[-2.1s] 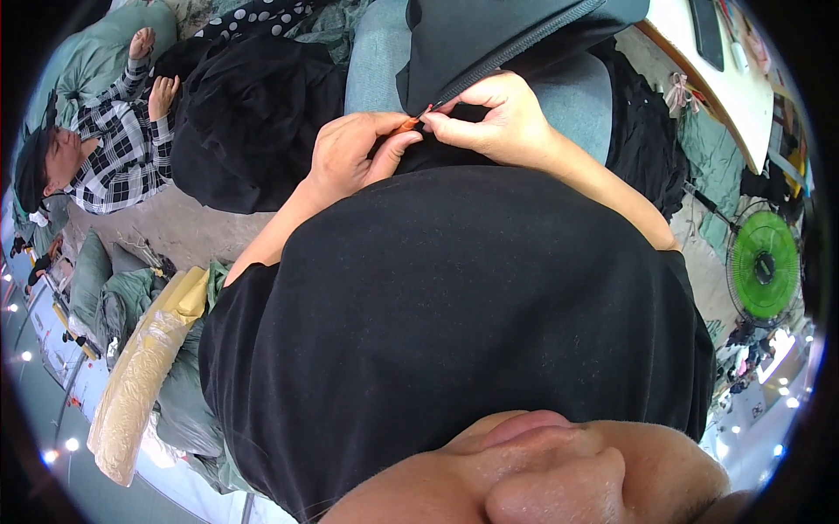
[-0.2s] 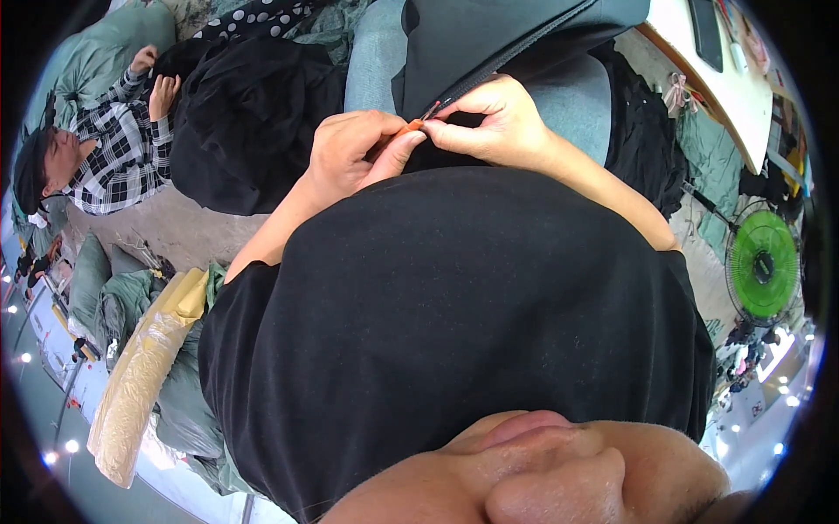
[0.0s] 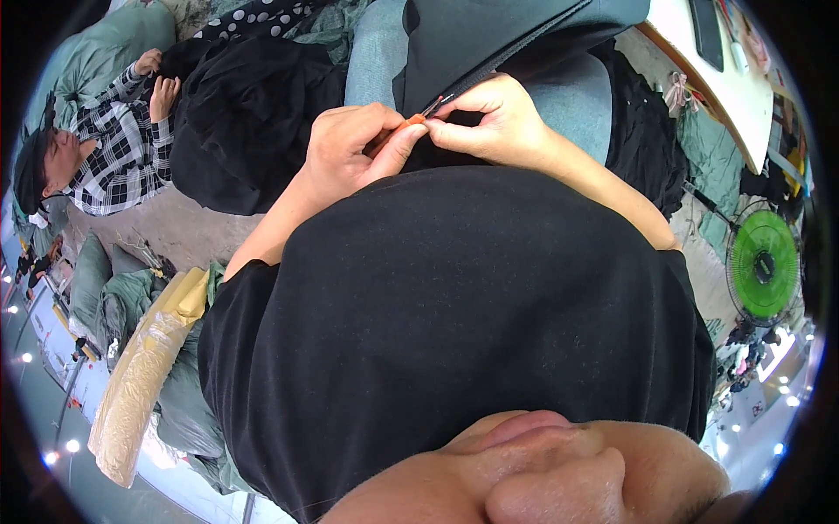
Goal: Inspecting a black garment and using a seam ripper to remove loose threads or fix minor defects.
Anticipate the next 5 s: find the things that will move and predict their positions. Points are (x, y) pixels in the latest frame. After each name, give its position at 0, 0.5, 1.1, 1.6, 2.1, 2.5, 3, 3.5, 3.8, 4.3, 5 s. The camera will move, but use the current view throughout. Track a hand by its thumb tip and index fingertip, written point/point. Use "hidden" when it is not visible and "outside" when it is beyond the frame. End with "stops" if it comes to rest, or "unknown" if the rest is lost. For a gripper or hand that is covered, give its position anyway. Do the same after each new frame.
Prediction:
orange-handled seam ripper: (414, 122) (427, 109) (462, 82) (503, 51) (533, 25) (552, 9) outside (556, 9) (545, 19) (526, 37) (584, 24)
black garment: (496, 39) (498, 37) (509, 31) (535, 27) (553, 30) (555, 29) (557, 28) (564, 22) (558, 17) (591, 5) outside
left hand: (424, 130)/(408, 133) (436, 115)/(415, 122) (464, 95)/(443, 103) (502, 68)/(488, 74) (524, 46)/(507, 55) (547, 33)/(531, 45) (569, 17)/(554, 28) (584, 2)/outside outside (543, 57)/(561, 31) (574, 42)/(579, 11)
right hand: (427, 133)/(427, 124) (429, 130)/(450, 135) (426, 132)/(444, 133) (429, 131)/(436, 124) (430, 131)/(440, 123) (432, 133)/(438, 126) (441, 136)/(446, 132) (436, 133)/(445, 129) (441, 137)/(443, 130) (631, 68)/(629, 44) (582, 67)/(596, 17)

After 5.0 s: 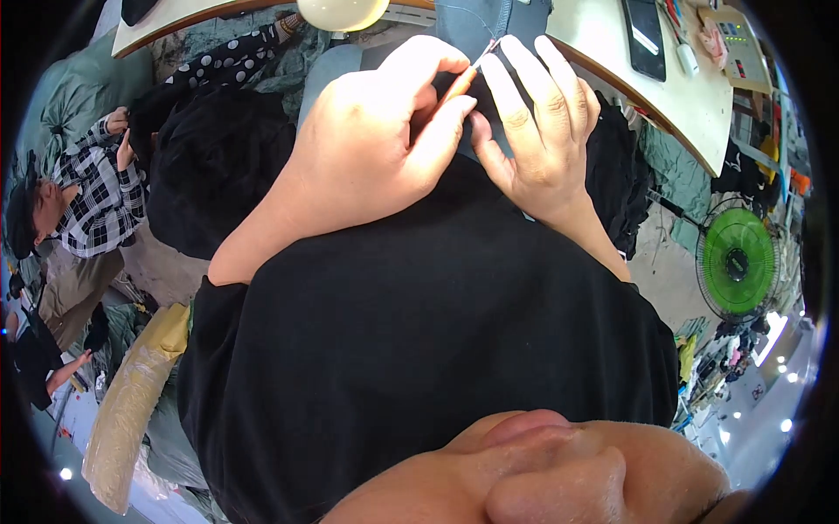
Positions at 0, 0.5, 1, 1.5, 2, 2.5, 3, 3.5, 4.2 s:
orange-handled seam ripper: (465, 80) (468, 69) (469, 54) (477, 52) (496, 44) (535, 112) (480, 48) (483, 53) (486, 43)
black garment: (482, 24) (487, 17) (488, 11) (491, 10) (511, 14) (496, 25) (503, 29) (502, 18) (508, 17)
left hand: (455, 101)/(460, 66) (465, 91)/(465, 62) (471, 71)/(468, 48) (483, 71)/(476, 47) (501, 62)/(496, 41) (526, 115)/(553, 87) (473, 71)/(489, 27) (479, 79)/(496, 37) (488, 66)/(503, 26)
right hand: (486, 115)/(490, 63) (486, 117)/(490, 64) (483, 119)/(482, 73) (487, 123)/(488, 75) (498, 120)/(502, 74) (526, 87)/(539, 52) (508, 102)/(514, 68) (501, 106)/(506, 64) (503, 105)/(502, 72)

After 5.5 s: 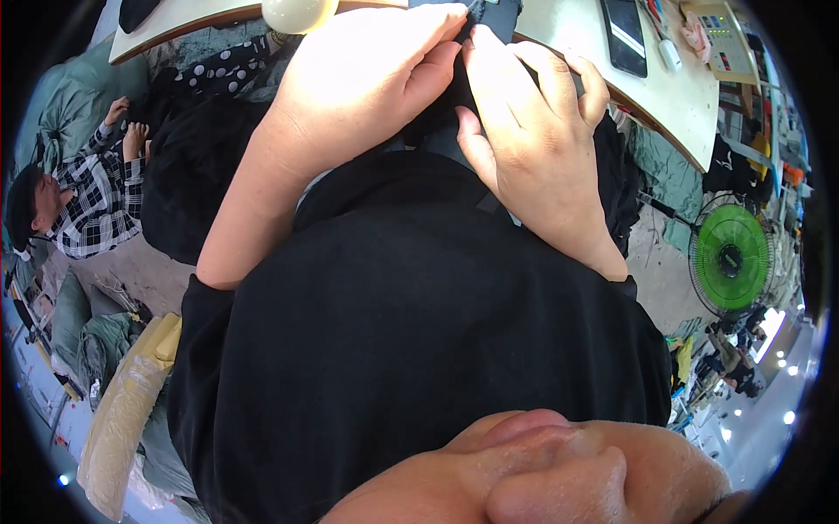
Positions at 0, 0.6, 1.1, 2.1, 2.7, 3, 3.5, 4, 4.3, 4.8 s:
orange-handled seam ripper: hidden (458, 29) (438, 83) (256, 98) (290, 102) (265, 100) hidden hidden hidden hidden
black garment: (477, 21) (473, 50) (469, 37) (389, 135) (405, 136) (391, 122) (404, 63) (383, 57) (383, 56) (390, 59)
left hand: (456, 56)/(474, 16) (436, 59)/(458, 25) (412, 72)/(447, 54) (312, 113)/(325, 93) (344, 133)/(347, 116) (342, 100)/(348, 89) outside outside outside outside
right hand: (475, 113)/(475, 60) (465, 146)/(469, 126) (386, 120)/(384, 108) (456, 132)/(461, 116) (489, 128)/(502, 109) (473, 109)/(490, 103) (480, 38)/(480, 36) (469, 49)/(468, 34) (475, 59)/(477, 47) (461, 104)/(466, 95)

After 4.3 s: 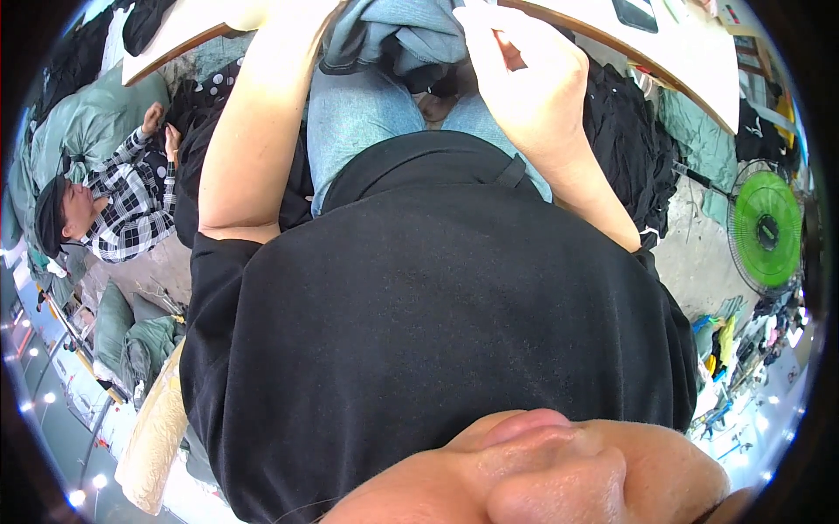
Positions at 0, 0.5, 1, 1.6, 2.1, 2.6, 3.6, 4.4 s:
orange-handled seam ripper: hidden hidden (357, 55) (343, 35) (327, 51) (315, 65) (357, 139) (366, 140)
black garment: (400, 33) (408, 36) (428, 41) (421, 72) (411, 81) (408, 82) (404, 75) (393, 81)
left hand: outside outside (403, 54)/(392, 50) (404, 52)/(410, 68) (380, 53)/(400, 52) (340, 70)/(337, 42) (352, 148)/(357, 134) (367, 154)/(363, 141)
right hand: (484, 22)/(484, 10) (482, 70)/(485, 61) (444, 70)/(445, 60) (438, 104)/(438, 80) (429, 110)/(429, 92) (405, 178)/(417, 163) (391, 129)/(397, 113) (382, 139)/(390, 125)

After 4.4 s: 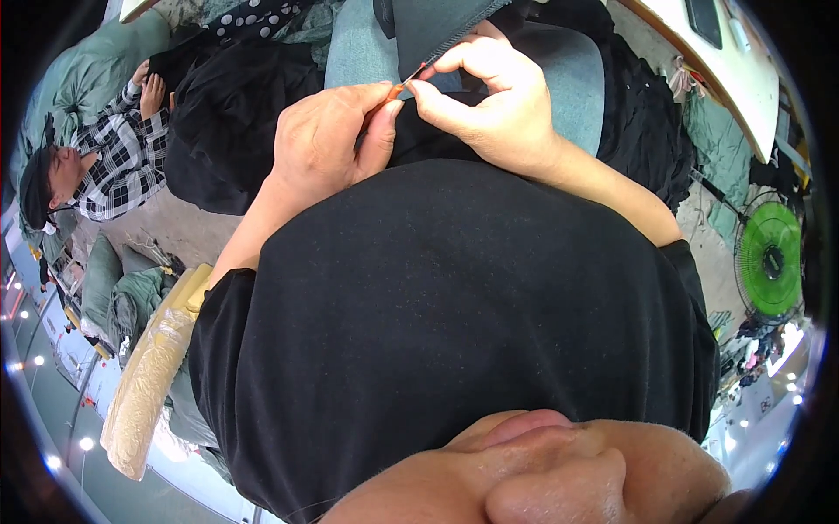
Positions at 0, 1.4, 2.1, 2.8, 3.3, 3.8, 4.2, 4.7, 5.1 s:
orange-handled seam ripper: (396, 90) (396, 40) (423, 56) (440, 43) (468, 10) (453, 11) outside (467, 4) outside
black garment: (439, 26) (439, 12) (437, 7) (428, 1) outside (512, 6) (497, 3) (495, 2) (511, 0)
left hand: (395, 107)/(392, 91) (391, 58)/(397, 36) (412, 76)/(425, 55) (437, 62)/(440, 41) (457, 30)/(457, 13) outside (466, 14)/(469, 2) (457, 23)/(460, 13) (502, 6)/outside
right hand: (416, 92)/(428, 77) (445, 41)/(461, 21) (460, 47)/(457, 30) (449, 54)/(453, 38) (440, 56)/(450, 37) (436, 62)/(446, 46) (437, 56)/(440, 49) (435, 58)/(440, 50) (442, 55)/(448, 41)

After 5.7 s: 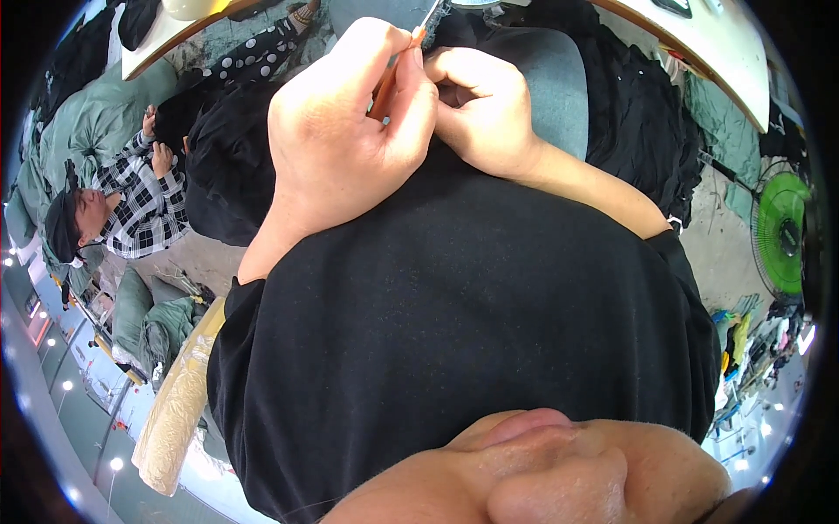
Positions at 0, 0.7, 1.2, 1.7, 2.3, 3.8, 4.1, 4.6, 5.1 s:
orange-handled seam ripper: (414, 39) (417, 32) (418, 24) (404, 43) hidden (467, 160) (447, 109) (357, 62) (353, 46)
black garment: (406, 13) (440, 25) (447, 28) (457, 29) (462, 65) (551, 96) (549, 99) (487, 57) (441, 77)
left hand: (417, 60)/(414, 50) (423, 49)/(420, 37) (430, 40)/(427, 29) (460, 3)/(448, 1) outside (495, 145)/(506, 136) (499, 103)/(511, 56) (399, 45)/(406, 36) (429, 51)/(430, 31)
right hand: (399, 98)/(404, 84) (396, 101)/(403, 85) (399, 97)/(402, 82) (396, 103)/(397, 86) (388, 131)/(391, 125) (658, 45)/(617, 13) (655, 40)/(611, 12) (595, 12)/(571, 9) (484, 33)/(499, 30)

